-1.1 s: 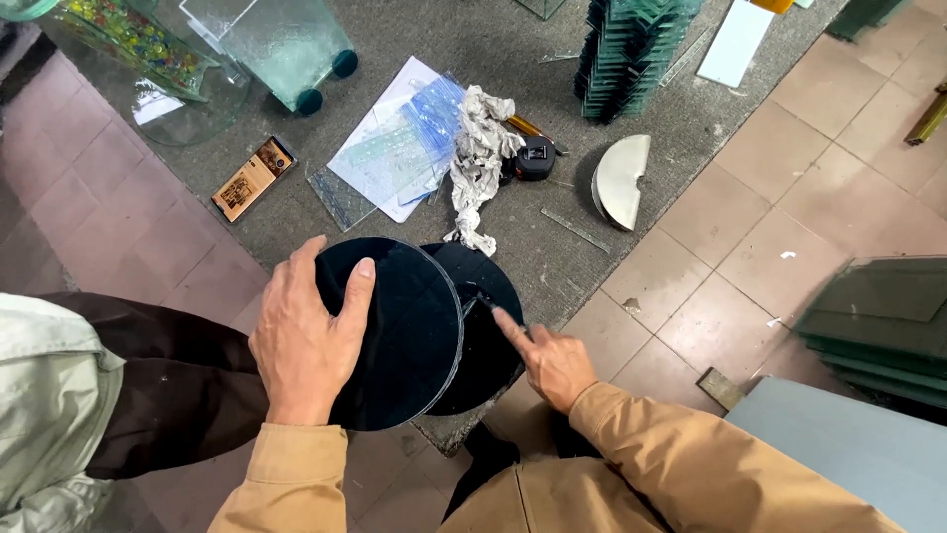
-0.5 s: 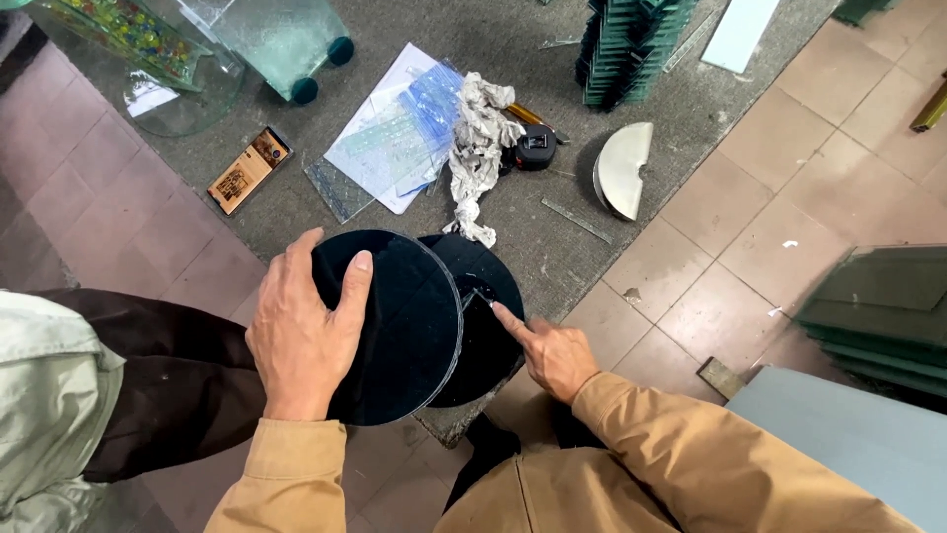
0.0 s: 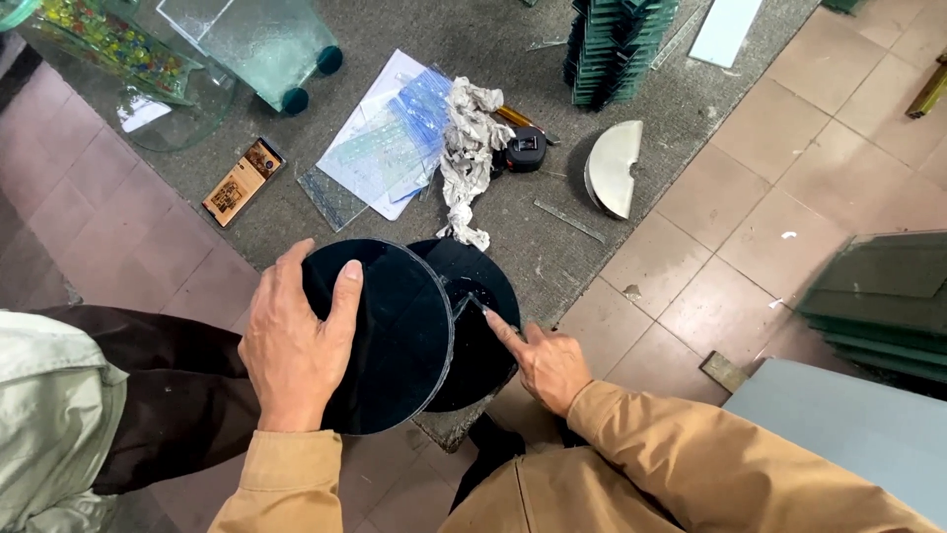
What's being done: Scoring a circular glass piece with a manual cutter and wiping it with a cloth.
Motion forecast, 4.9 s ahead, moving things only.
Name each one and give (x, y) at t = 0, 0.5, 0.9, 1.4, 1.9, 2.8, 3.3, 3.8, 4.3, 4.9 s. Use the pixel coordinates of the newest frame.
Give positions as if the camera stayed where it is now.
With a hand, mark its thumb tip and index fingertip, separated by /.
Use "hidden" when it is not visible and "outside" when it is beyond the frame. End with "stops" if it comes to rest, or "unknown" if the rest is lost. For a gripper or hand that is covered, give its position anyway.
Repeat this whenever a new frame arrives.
crumpled white cloth: (469, 154) (469, 154) (469, 154) (469, 154) (484, 133) (484, 272) (503, 253) (516, 248) (471, 309) (489, 294)
silver utility knife: hidden hidden (543, 309) (545, 278) (547, 248) stops
left hand: (356, 259)/(309, 245) (352, 259)/(303, 246) (269, 334)/(234, 315) (340, 296)/(285, 269) (337, 295)/(288, 272) (337, 304)/(285, 274) stops
right hand: (522, 346)/(486, 315) (533, 336)/(504, 296) (544, 326)/(544, 286) (492, 244)/(484, 220) (509, 159)/(509, 152) (449, 358)/(449, 363) (467, 326)/(465, 327) (474, 315)/(471, 316) (412, 431)/(413, 427) (438, 353)/(456, 335)

